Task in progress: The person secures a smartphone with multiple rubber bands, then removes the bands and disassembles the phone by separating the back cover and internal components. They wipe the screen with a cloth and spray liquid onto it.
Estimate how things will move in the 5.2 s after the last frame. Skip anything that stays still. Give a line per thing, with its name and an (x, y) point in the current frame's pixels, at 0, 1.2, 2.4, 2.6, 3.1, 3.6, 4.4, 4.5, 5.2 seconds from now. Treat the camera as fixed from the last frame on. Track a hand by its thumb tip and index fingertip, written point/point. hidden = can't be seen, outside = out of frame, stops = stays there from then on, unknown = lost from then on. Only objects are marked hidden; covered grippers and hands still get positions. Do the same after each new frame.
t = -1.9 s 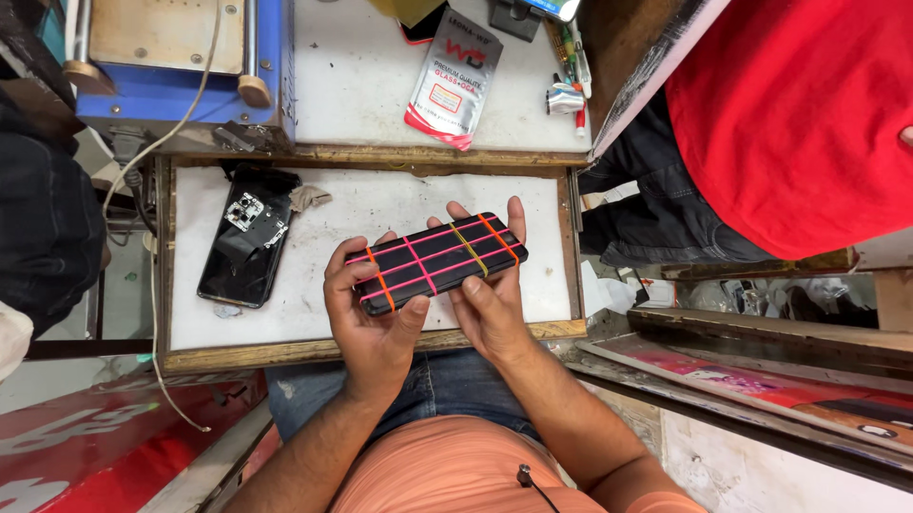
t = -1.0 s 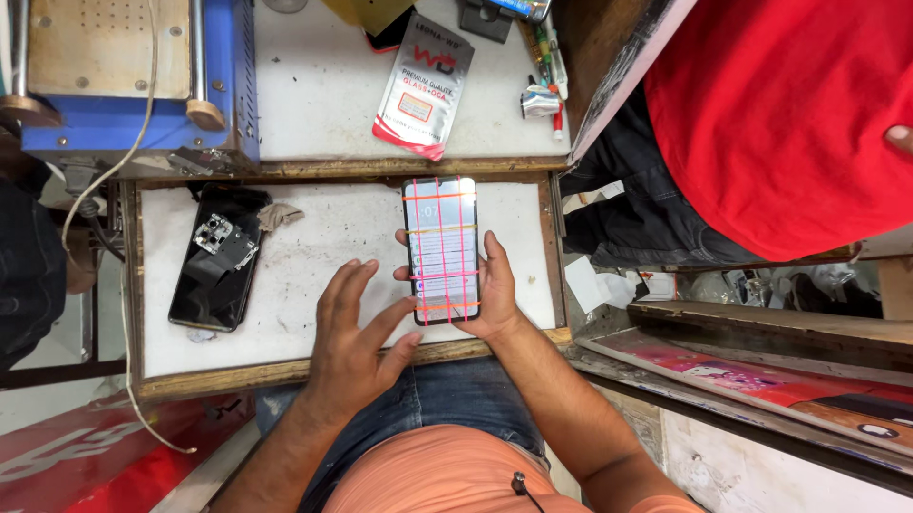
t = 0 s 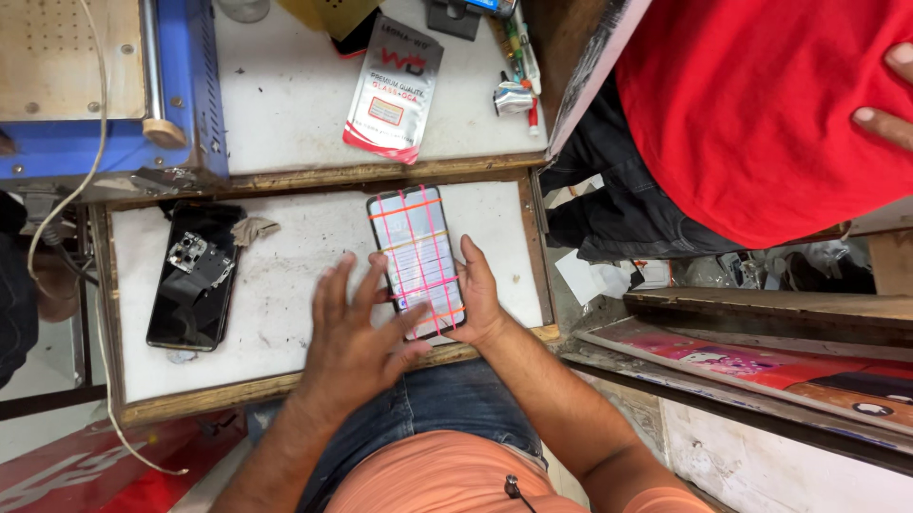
smartphone wrapped in rubber bands: (417, 262) (423, 244) (388, 326) (348, 282) (346, 269) (341, 271) hidden hidden hidden
left hand: (422, 339)/(416, 296) (419, 332)/(401, 286) (348, 351)/(359, 261) (332, 332)/(306, 241) (338, 320)/(292, 235) (335, 320)/(292, 235) (348, 287)/(352, 263) stops
right hand: (467, 233)/(393, 240) (472, 223)/(402, 213) (430, 250)/(371, 298) (451, 226)/(387, 242) (456, 220)/(398, 215) (457, 221)/(401, 225) (441, 229)/(395, 231) (440, 230)/(394, 233) (432, 234)/(391, 240)

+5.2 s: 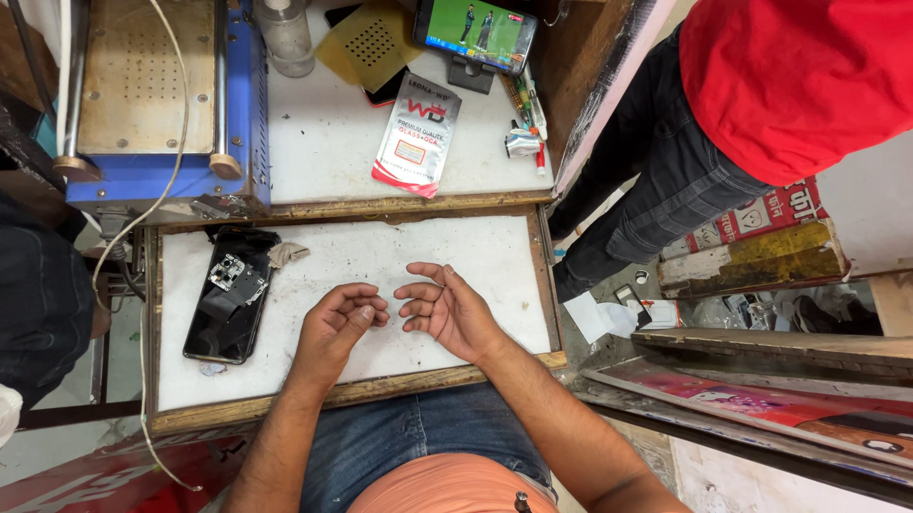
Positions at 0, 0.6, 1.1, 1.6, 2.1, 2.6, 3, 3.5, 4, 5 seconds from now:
silver and red screen glass packet: (417, 135) (419, 133) (213, 320) (101, 386) hidden hidden hidden hidden hidden hidden
left hand: (369, 310)/(375, 293) (410, 183)/(380, 141) (188, 354)/(191, 323) (151, 430)/(98, 405) (417, 344)/(416, 318) (416, 342)/(414, 321) (412, 339)/(410, 321) (404, 338)/(404, 321) (347, 341)/(348, 327) (341, 324)/(339, 312)
right hand: (448, 265)/(409, 269) (441, 265)/(407, 267) (436, 272)/(405, 276) (435, 291)/(414, 284) (576, 251)/(606, 209) (569, 200)/(567, 178) (416, 256)/(411, 245) (425, 251)/(418, 242) (425, 259)/(418, 253) (419, 263)/(414, 258)

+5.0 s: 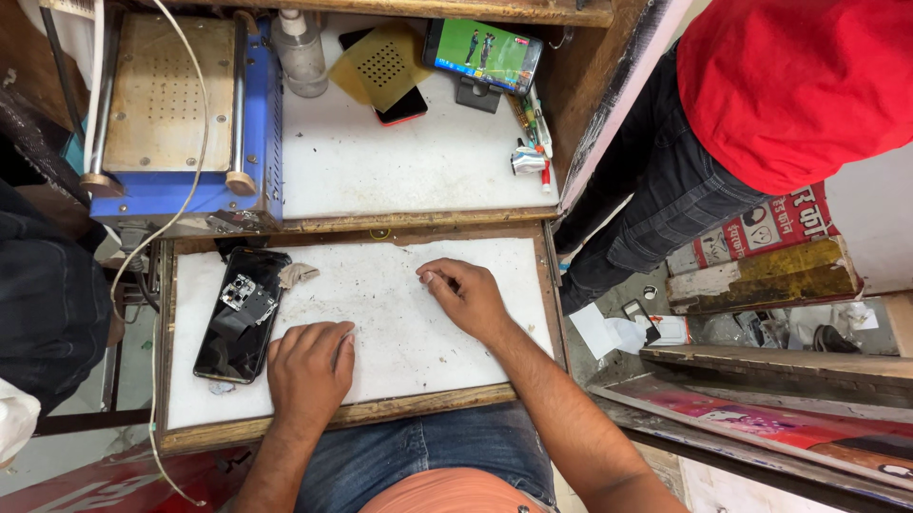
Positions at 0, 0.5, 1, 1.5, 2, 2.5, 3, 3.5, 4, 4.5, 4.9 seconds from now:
black phone screen assembly: (241, 318) (241, 318) (244, 314) (368, 327) (405, 327) (408, 327) (403, 325) (403, 325) (403, 325) (392, 323) (379, 322)
small black and silver motherboard cover: (247, 299) (247, 299) (253, 300) (371, 318) (426, 317) (430, 317) (458, 327) (473, 307) (483, 256) stops
small beige cloth: (297, 274) (297, 274) (297, 274) (297, 274) (297, 274) (297, 274) (297, 274) (383, 277) (321, 326) (292, 348) hidden
left hand: (350, 338)/(347, 326) (321, 324)/(314, 307) (279, 341)/(226, 283) (364, 370)/(351, 299) (403, 355)/(402, 294) (410, 320)/(406, 305) (442, 337)/(438, 325) (379, 270)/(372, 268) (318, 325)/(317, 316) (323, 339)/(312, 344) (402, 328)/(402, 315)
right hand: (427, 278)/(422, 273) (432, 275)/(424, 268) (433, 279)/(424, 273) (435, 319)/(425, 278) (452, 356)/(439, 284) (446, 357)/(442, 287) (451, 361)/(456, 292) (460, 328)/(489, 258) (479, 288)/(512, 222) (435, 358)/(433, 286) (424, 364)/(428, 293)

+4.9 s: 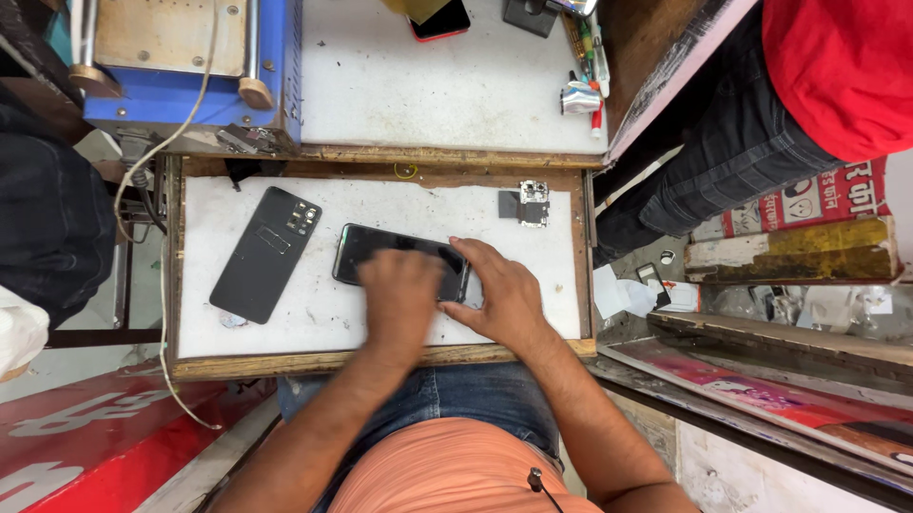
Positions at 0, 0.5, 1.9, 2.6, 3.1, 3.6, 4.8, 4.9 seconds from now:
black phone screen assembly: (401, 264) (400, 263) (402, 242) (432, 242) (518, 256) (511, 262) (448, 262) (453, 270)
phone frame with white battery: hidden hidden (405, 272) (405, 272) (407, 265) (401, 283) (271, 258) (271, 258)
small beige cloth: hidden hidden (343, 223) (385, 271) hidden hidden (383, 314) (368, 322)
left hand: (423, 272)/(424, 258) (432, 265)/(435, 251) (335, 225)/(343, 224) (371, 276)/(382, 268) (396, 265)/(383, 250) (402, 290)/(403, 270) (398, 314)/(385, 318) (389, 319)/(373, 329)
right hand: (443, 311)/(454, 238) (448, 306)/(456, 241) (459, 262)/(454, 236) (516, 240)/(498, 203) (537, 235)/(530, 203) (528, 241)/(528, 205) (484, 272)/(488, 239) (490, 271)/(492, 231)

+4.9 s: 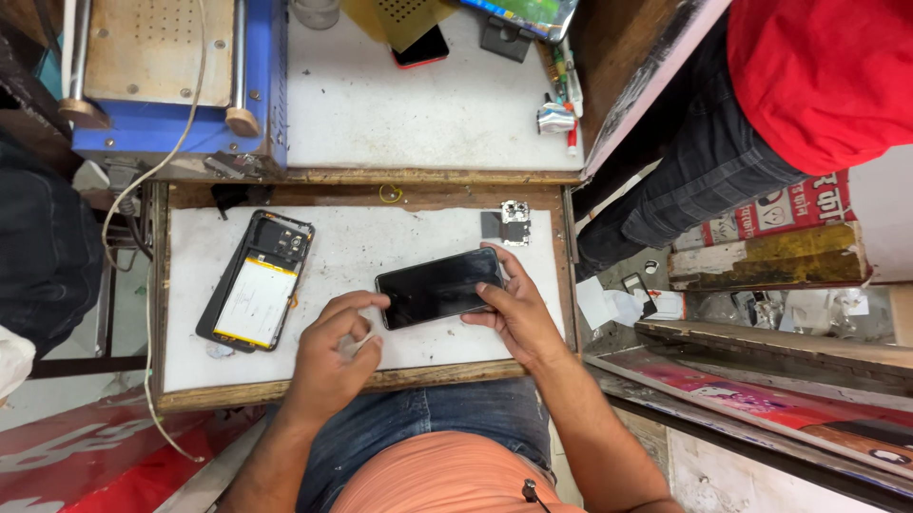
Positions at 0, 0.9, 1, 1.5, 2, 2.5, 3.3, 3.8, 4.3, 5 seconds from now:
black phone screen assembly: (439, 286) (418, 283) stops
small beige cloth: (357, 341) (343, 278) (349, 283) (406, 276) (406, 285) (323, 270) (292, 239) (400, 38) (406, 58) (351, 61)
clear spray bottle: (315, 11) (315, 11) (315, 11) (315, 11) (315, 11) (315, 11) (339, 19) (416, 109) (426, 115) (396, 65)
left hand: (378, 338)/(362, 347) (349, 291)/(350, 273) (359, 288)/(360, 269) (403, 284)/(400, 281) (395, 300)/(394, 291) (330, 279)/(319, 273) (298, 244)/(288, 214) (394, 35)/(400, 26) (390, 59)/(403, 49) (354, 65)/(351, 56)
right hand: (476, 286)/(477, 247) (463, 279)/(468, 243) (445, 283)/(447, 241) (427, 282)/(422, 276) (416, 270)/(409, 247) (361, 125)/(360, 99) (342, 56)/outside (406, 132)/(433, 55) (401, 133)/(424, 67) (378, 98)/(407, 12)

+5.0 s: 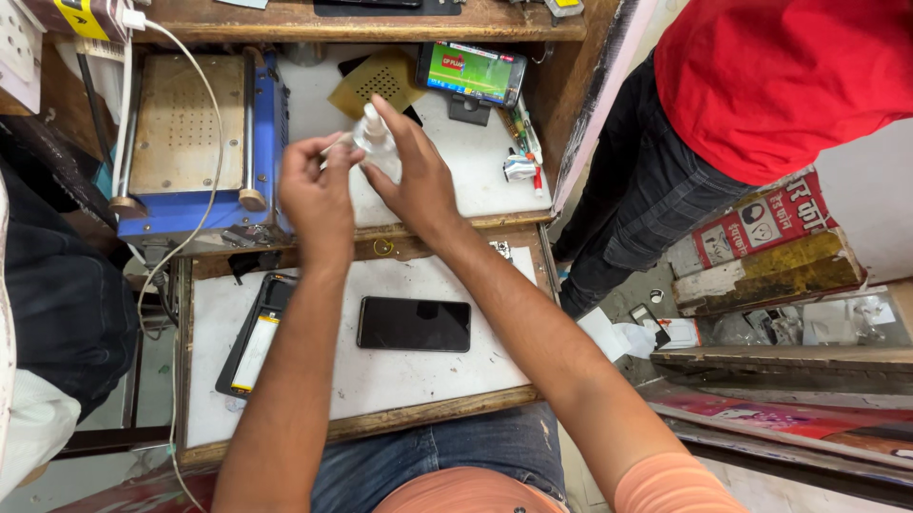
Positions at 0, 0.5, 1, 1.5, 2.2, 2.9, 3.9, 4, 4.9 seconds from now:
clear spray bottle: (375, 143) (351, 147) stops
left hand: (343, 147)/(339, 140) (332, 346)/(320, 347) (445, 347)/(450, 336) (445, 334)/(447, 322) (364, 318)/(369, 303) (360, 332)/(366, 323) (442, 358)/(445, 344) (393, 344)/(397, 332) (430, 333)/(432, 320)
right hand: (365, 170)/(380, 102) (434, 283)/(435, 232) (462, 360)/(463, 301) (463, 361)/(466, 298) (457, 372)/(463, 301) (456, 371)/(469, 294) (472, 371)/(462, 301) (472, 371)/(462, 302) (465, 372)/(464, 299)

